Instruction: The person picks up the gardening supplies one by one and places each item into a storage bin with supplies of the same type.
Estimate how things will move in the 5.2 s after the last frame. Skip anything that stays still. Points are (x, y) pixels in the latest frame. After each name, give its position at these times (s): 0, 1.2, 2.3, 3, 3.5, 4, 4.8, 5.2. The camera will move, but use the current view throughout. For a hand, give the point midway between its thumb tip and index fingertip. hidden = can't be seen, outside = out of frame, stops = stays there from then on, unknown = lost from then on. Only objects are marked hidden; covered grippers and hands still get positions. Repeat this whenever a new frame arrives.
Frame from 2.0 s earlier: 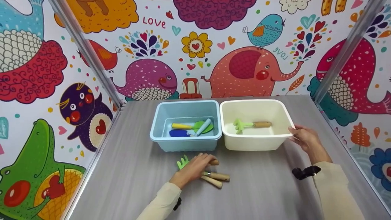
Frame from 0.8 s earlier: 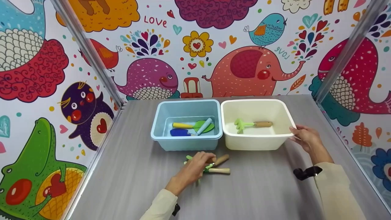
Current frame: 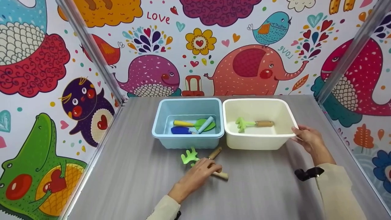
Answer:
light green rake with brown handle: (203, 162) (208, 154) (221, 147) (227, 142) (229, 135) (230, 128) (230, 125) (231, 122)
left hand: (218, 173) (223, 158) (235, 145) (237, 135) (234, 123) (224, 113) (216, 115) (214, 116)

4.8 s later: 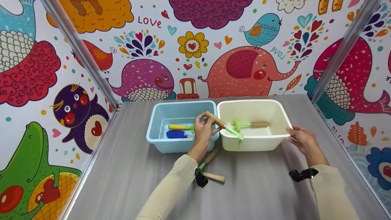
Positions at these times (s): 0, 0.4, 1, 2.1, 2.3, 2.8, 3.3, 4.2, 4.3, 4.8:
light green rake with brown handle: (225, 127) (225, 124) (230, 125) (235, 123) (239, 123) (238, 127) (229, 121) stops
left hand: (210, 118) (208, 119) (210, 117) (216, 118) (219, 119) (224, 121) (229, 120) (233, 135) (232, 137) (223, 146)

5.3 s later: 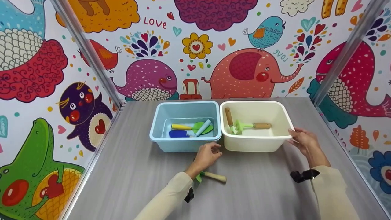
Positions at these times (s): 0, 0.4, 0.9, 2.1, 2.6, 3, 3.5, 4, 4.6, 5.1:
light green rake with pale handle: (205, 165) (205, 165) (205, 165) (206, 164) (209, 163) (211, 164) (214, 163) (218, 161) (223, 159) (226, 155)
left hand: (221, 153) (213, 153) (213, 160) (209, 162) (214, 159) (216, 159) (219, 158) (224, 154) (229, 152) (230, 149)

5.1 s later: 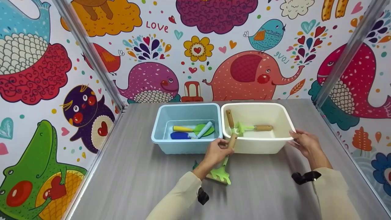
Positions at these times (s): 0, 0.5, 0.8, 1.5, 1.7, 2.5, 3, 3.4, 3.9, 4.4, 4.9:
light green rake with pale handle: (227, 157) (229, 152) (231, 149) (233, 145) (232, 141) (231, 129) (229, 127) (229, 124) (232, 123) (234, 123) (237, 125)
left hand: (231, 151) (231, 144) (231, 140) (228, 135) (227, 131) (223, 123) (218, 121) (217, 120) (219, 120) (221, 120) (232, 123)

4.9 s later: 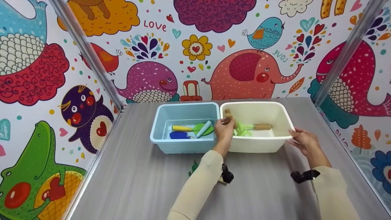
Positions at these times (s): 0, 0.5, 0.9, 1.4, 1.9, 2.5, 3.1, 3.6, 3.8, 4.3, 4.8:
light green rake with pale handle: (236, 125) (238, 127) (244, 135) stops
left hand: (231, 123) (236, 125) (238, 129) (240, 138) (239, 147) (234, 156) (226, 167) (222, 177) (220, 178) (218, 182) (217, 182)

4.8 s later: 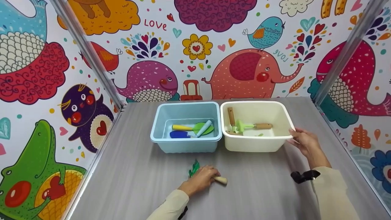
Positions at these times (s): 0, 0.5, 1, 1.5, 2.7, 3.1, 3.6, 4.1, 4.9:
dark green rake with pale handle: (208, 175) (209, 174) (213, 167) (221, 161) (232, 147) (234, 138) (234, 129) (234, 120) (230, 116)
left hand: (217, 181) (218, 178) (222, 171) (230, 161) (239, 139) (239, 130) (236, 120) (231, 112) (222, 110)

